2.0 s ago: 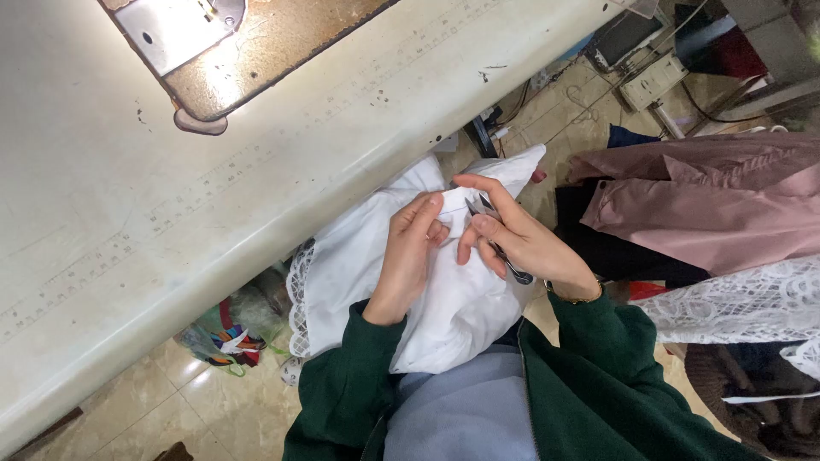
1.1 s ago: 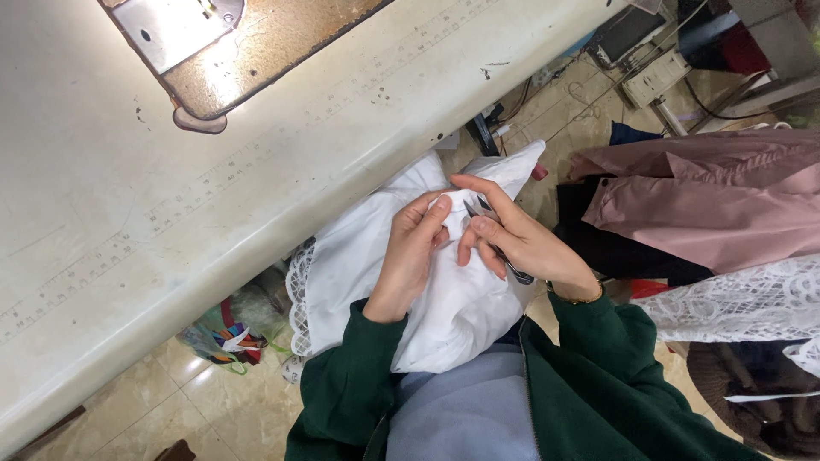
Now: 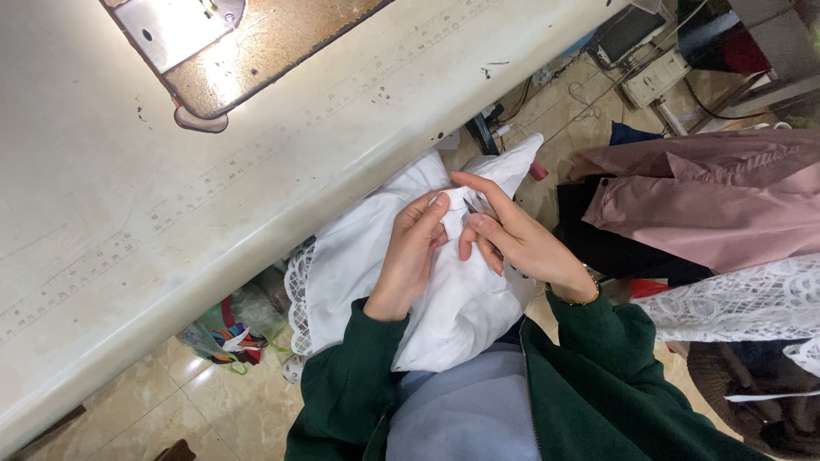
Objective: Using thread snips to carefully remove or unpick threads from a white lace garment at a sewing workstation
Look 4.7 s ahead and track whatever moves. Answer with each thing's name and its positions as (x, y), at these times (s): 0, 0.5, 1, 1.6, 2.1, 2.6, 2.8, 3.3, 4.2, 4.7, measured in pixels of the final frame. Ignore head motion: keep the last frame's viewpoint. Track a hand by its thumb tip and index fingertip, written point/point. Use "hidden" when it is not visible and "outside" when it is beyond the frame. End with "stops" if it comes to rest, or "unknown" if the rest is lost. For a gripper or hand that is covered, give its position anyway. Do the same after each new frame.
white lace-trimmed garment: (433, 274) (433, 273) (436, 271) (447, 272) (449, 273) (449, 273) (450, 273) (443, 276) (444, 277) (452, 277)
metal thread snips: (489, 224) (488, 222) (500, 213) (493, 210) (493, 215) (498, 223) (500, 223) (510, 216) (528, 203) (556, 202)
left hand: (448, 193)/(458, 188) (446, 195)/(457, 191) (431, 186)/(455, 184) (451, 205)/(461, 198) (451, 211)/(454, 196) (448, 196)/(450, 202) (453, 194)/(455, 201) (486, 229)/(465, 202) (478, 215)/(472, 208) (491, 232)/(480, 223)
right hand: (474, 216)/(452, 178) (474, 215)/(450, 176) (484, 211)/(484, 182) (464, 196)/(477, 223) (464, 206)/(477, 226) (462, 215)/(483, 235) (465, 215)/(485, 235) (479, 201)/(477, 218) (495, 197)/(492, 205) (521, 195)/(517, 201)

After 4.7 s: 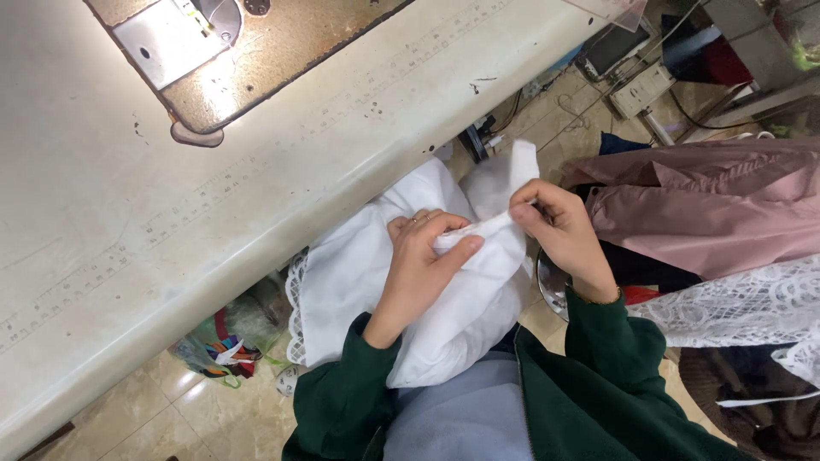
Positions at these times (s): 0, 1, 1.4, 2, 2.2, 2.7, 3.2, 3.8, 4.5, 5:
white lace-trimmed garment: (443, 287) (424, 285) stops
metal thread snips: (543, 211) (480, 224) (477, 223) stops
left hand: (480, 242)/(470, 233) (441, 210)/(452, 200) (439, 210)/(452, 199) (438, 209)/(450, 198) (438, 207)/(450, 199) (448, 212)/(451, 202) (440, 211)/(449, 203) (432, 205)/(448, 198) stops
right hand: (509, 205)/(506, 211) (473, 226)/(460, 201) stops

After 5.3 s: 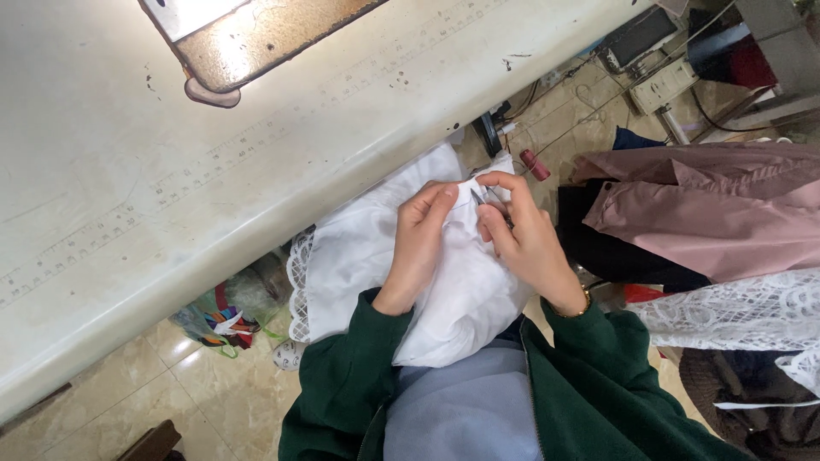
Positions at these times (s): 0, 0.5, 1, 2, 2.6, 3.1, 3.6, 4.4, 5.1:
white lace-trimmed garment: (437, 269) (437, 269) (437, 268) (437, 268) (445, 270) (451, 273) (463, 274) (446, 266) (446, 263)
metal thread snips: (493, 206) (490, 205) (487, 208) (493, 206) (510, 183) hidden hidden hidden (553, 193)
left hand: (453, 187)/(470, 186) (460, 184)/(472, 195) (461, 186)/(467, 198) (462, 187)/(468, 199) (472, 201)/(475, 195) (476, 214)/(477, 225) (499, 215)/(487, 222) (453, 187)/(460, 202) (474, 195)/(469, 201)
right hand: (487, 207)/(481, 180) (481, 206)/(477, 181) (479, 210)/(473, 184) (487, 206)/(479, 183) (488, 179)/(492, 181) (478, 202)/(485, 197) (492, 167)/(497, 167) (519, 189)/(519, 194) (540, 194)/(539, 160)

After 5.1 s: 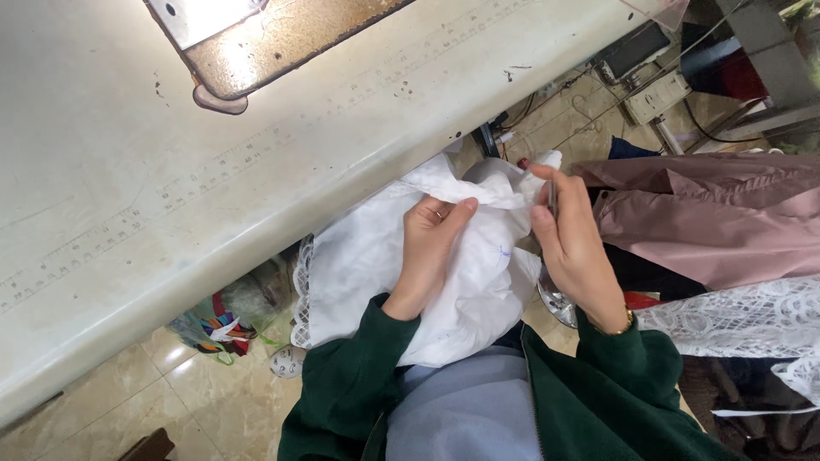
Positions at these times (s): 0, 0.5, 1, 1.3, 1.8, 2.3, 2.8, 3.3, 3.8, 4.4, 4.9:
metal thread snips: (551, 200) (506, 216) (506, 217) (507, 214) (506, 217) (516, 212) (525, 214) (530, 202) (516, 200) (498, 200) (513, 195)
right hand: (538, 201)/(537, 168) (505, 222)/(487, 188) (502, 220)/(486, 190) (505, 217)/(488, 190) (505, 223)/(486, 192) (516, 215)/(503, 186) (487, 206)/(492, 202) (510, 194)/(503, 203) (504, 209)/(502, 186) (491, 210)/(495, 193) (482, 209)/(487, 177)

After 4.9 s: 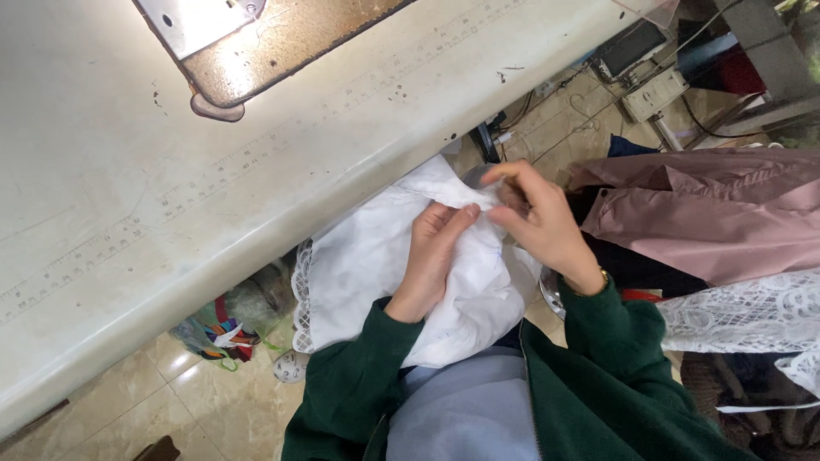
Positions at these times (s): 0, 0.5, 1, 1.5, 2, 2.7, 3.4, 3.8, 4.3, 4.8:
white lace-trimmed garment: (447, 271) (449, 271) (449, 271) (451, 273) (454, 273) (472, 278) (452, 275) stops
metal thread snips: (512, 196) (514, 199) (513, 200) (515, 196) (526, 209) (543, 230) (515, 218) stops
left hand: (469, 208)/(468, 211) (474, 199)/(478, 208) (481, 203)/(479, 205) (478, 204)/(479, 207) (474, 201)/(477, 204) (504, 220)/(504, 208) (474, 203)/(481, 198) stops
right hand: (482, 210)/(486, 179) (482, 187)/(484, 193) (483, 190)/(484, 198) (486, 186)/(486, 203) (517, 172)/(510, 167) (513, 224)/(512, 215) (514, 221)/(499, 201) (508, 220)/(502, 197) stops

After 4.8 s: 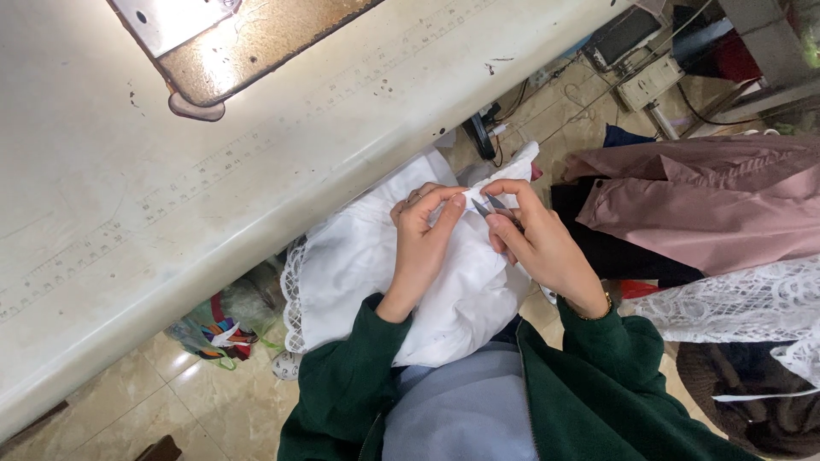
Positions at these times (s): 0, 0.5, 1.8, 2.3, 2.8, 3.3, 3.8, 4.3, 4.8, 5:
metal thread snips: (497, 214) (497, 212) (499, 211) (492, 212) (488, 213) (486, 212) (488, 212) (488, 212) (487, 212) (520, 200)
right hand: (494, 217)/(488, 193) (492, 216)/(486, 192) (494, 210)/(484, 190) (488, 214)/(474, 188) (483, 216)/(472, 189) (483, 218)/(472, 189) (484, 216)/(474, 189) (483, 216)/(474, 187) (484, 212)/(477, 187) (504, 197)/(496, 180)

